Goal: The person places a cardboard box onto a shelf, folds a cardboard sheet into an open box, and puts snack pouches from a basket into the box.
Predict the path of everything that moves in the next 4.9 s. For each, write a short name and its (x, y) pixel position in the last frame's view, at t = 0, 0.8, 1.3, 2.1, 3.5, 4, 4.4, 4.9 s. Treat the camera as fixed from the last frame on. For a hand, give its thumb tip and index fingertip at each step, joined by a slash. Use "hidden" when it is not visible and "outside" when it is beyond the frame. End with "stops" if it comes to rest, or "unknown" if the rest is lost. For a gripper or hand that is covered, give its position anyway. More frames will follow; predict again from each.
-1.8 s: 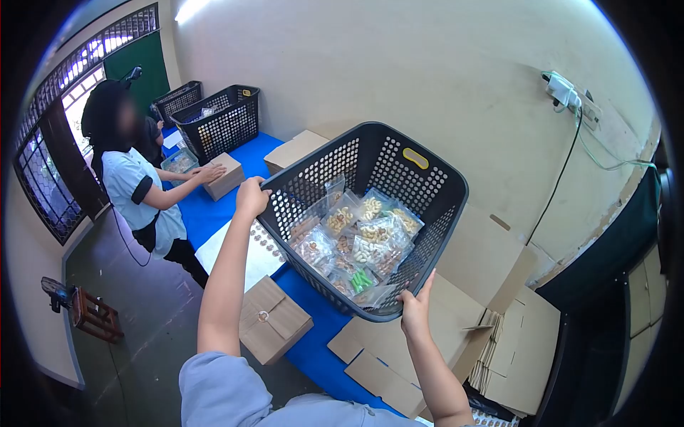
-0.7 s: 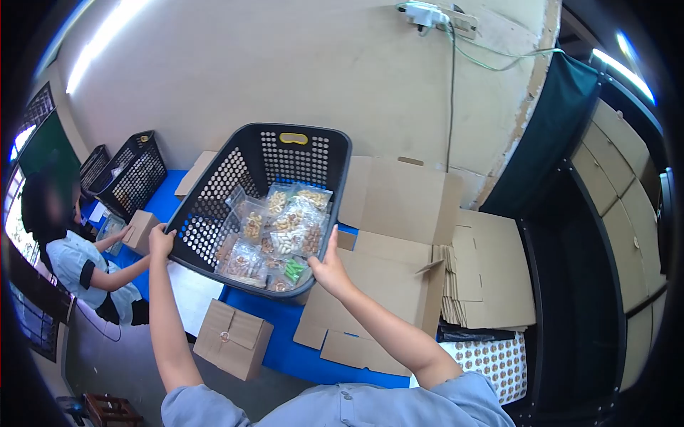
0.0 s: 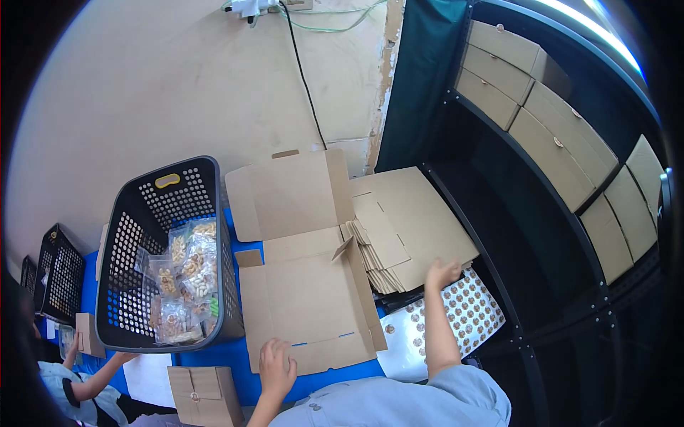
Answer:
left hand: (289, 362)/(285, 349) (266, 352)/(256, 346) (262, 353)/(253, 346) (285, 363)/(262, 339) (269, 359)/(271, 341) (274, 362)/(282, 348) (277, 362)/(285, 352) (279, 346)/(273, 334)
right hand: (437, 260)/(454, 259) (436, 259)/(430, 262) (398, 296)/(405, 299) (356, 303)/(361, 296) (335, 371)/(338, 367) (337, 348)/(330, 345) (390, 296)/(391, 303) (368, 320)/(366, 306)

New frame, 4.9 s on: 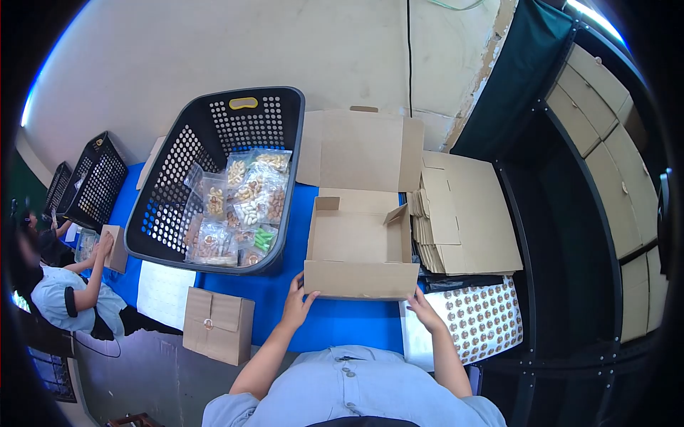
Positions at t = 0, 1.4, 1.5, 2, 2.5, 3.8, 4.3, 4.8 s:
foldable cardboard box with lid: (360, 243) (353, 261) (354, 264) (353, 264) (350, 267) (359, 243) (349, 242) (343, 250)
left hand: (318, 293)/(315, 280) (334, 328)/(324, 325) (339, 332)/(329, 327) (323, 329)/(327, 324) (317, 327)/(322, 324) (322, 309)/(326, 299) (332, 316)/(334, 306) (243, 291)/(247, 282)
right hand: (413, 292)/(413, 278) (377, 329)/(379, 318) (377, 324)/(378, 313) (399, 198)/(400, 209) (403, 186)/(393, 185) (433, 225)/(442, 213) (453, 201)/(480, 198) (374, 223)/(391, 192)

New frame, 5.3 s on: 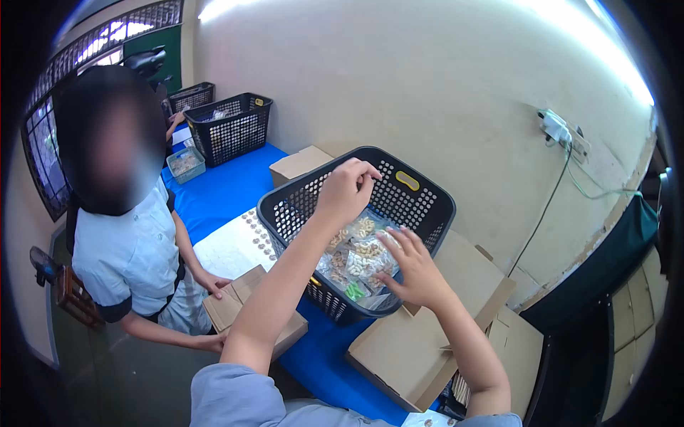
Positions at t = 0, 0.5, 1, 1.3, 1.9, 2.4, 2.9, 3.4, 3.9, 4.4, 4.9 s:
clear pouch of white snacks: hidden hidden hidden (377, 248) (352, 215) (475, 258) (451, 358) (418, 363) (408, 368) (401, 371) (403, 381)
left hand: (366, 181)/(372, 181) (331, 220)/(331, 220) (328, 227)/(323, 226) (325, 233)/(322, 230) (335, 208)/(321, 218) (358, 224)/(358, 225) (444, 362)/(445, 356) (416, 362)/(418, 354) (404, 378)/(406, 360) (401, 381)/(401, 361) (401, 391)/(402, 371)
right hand: (383, 278)/(382, 237) (368, 249)/(359, 231) (345, 260)/(339, 256) (359, 264)/(351, 261) (362, 211)/(367, 210) (474, 288)/(473, 276) (432, 384)/(448, 373) (425, 363)/(428, 358) (412, 366)/(416, 357) (404, 370)/(411, 363) (422, 369)/(423, 365)

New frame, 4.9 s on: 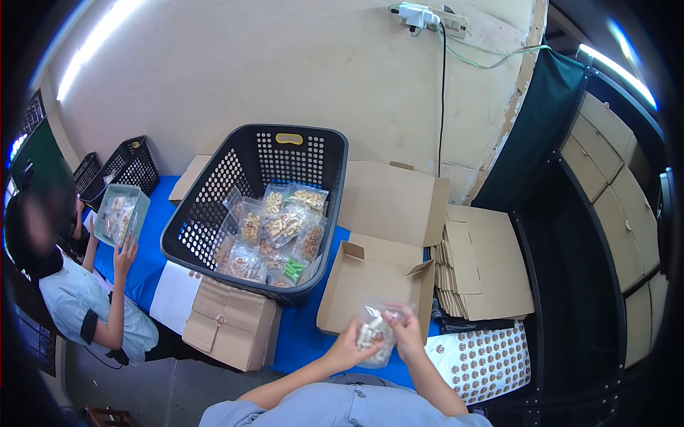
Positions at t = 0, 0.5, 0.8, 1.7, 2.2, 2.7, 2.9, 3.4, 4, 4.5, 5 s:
clear pouch of white snacks: (376, 334) (366, 340) (363, 344) (365, 340) (378, 319) (368, 339) (364, 331) (375, 320) (354, 311) (351, 308) (348, 322)
left hand: (380, 345)/(370, 324) (365, 323)/(366, 322) (357, 320)/(364, 319) (359, 324)/(367, 319) (361, 329)/(361, 302) (364, 330)/(370, 321) (356, 325)/(369, 323) (365, 330)/(370, 313) (357, 319)/(354, 307) (363, 325)/(355, 305) (342, 321)/(347, 313)
right hand: (386, 315)/(386, 310) (382, 327)/(376, 326) (388, 324)/(377, 322) (378, 323)/(373, 320) (395, 315)/(387, 305) (374, 322)/(382, 311) (381, 321)/(379, 320) (410, 306)/(397, 299) (381, 309)/(384, 295) (368, 317)/(371, 307) (359, 320)/(360, 317)

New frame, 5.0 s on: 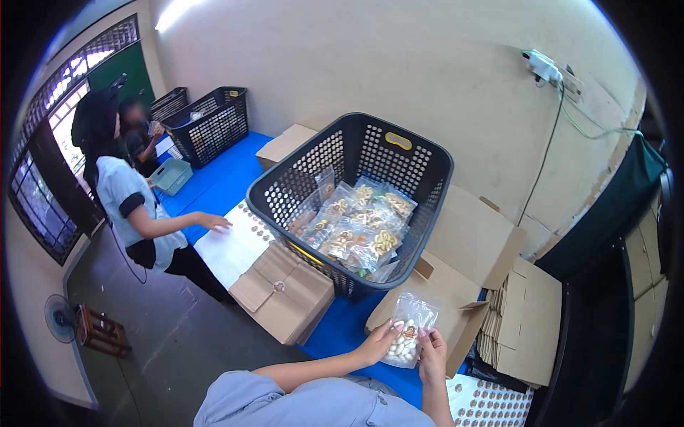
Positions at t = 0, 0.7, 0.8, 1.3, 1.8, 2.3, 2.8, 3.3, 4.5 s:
clear pouch of white snacks: (408, 332) (416, 317) (404, 319) (393, 321) stops
clear pouch of orange snack balls: hidden hidden hidden hidden hidden hidden hidden (376, 212) (452, 300)
left hand: (400, 329)/(405, 323) (384, 326)/(395, 316) (378, 322)/(389, 313) (348, 288)/(360, 284) (374, 221)/(376, 218) (343, 274)/(352, 258) (337, 279)/(345, 271) (357, 236)/(371, 215) (441, 341)/(444, 296)
right hand: (417, 334)/(418, 331) (424, 319)/(422, 315) (410, 325)/(410, 319) (401, 333)/(402, 329) (425, 241)/(429, 227) (387, 236)/(391, 221) (388, 232)/(391, 221) (386, 231)/(389, 221) (457, 318)/(453, 294)

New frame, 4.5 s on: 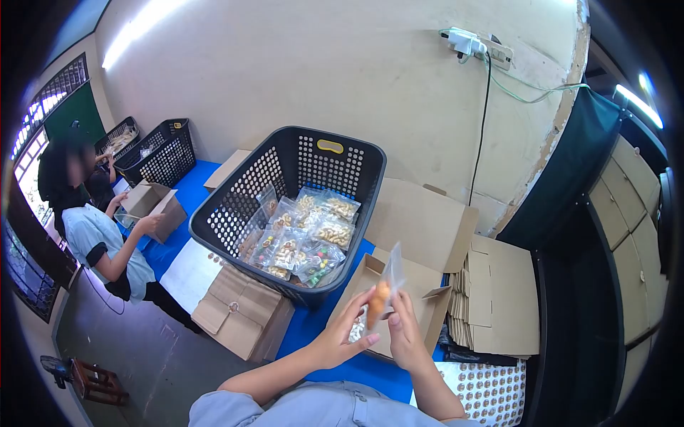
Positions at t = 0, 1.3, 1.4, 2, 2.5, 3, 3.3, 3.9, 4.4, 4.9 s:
clear pouch of orange snack balls: (383, 294) (372, 390) (373, 397) (351, 388) (394, 355) (413, 375) (407, 363) (416, 330) (361, 327) (361, 327)
left hand: (378, 336)/(374, 291) (374, 402)/(386, 374) (373, 412)/(388, 380) (349, 356)/(355, 353) (408, 379)/(398, 343) (389, 362)/(387, 351) (414, 366)/(402, 341) (377, 341)/(381, 321) (231, 278)/(240, 269) (249, 239)/(250, 234)
right hand: (391, 311)/(386, 288) (385, 372)/(383, 364) (400, 369)/(395, 366) (386, 366)/(367, 359) (397, 349)/(401, 325) (421, 343)/(409, 346) (411, 356)/(406, 343) (439, 312)/(436, 315) (389, 306)/(412, 288) (283, 245)/(280, 235)

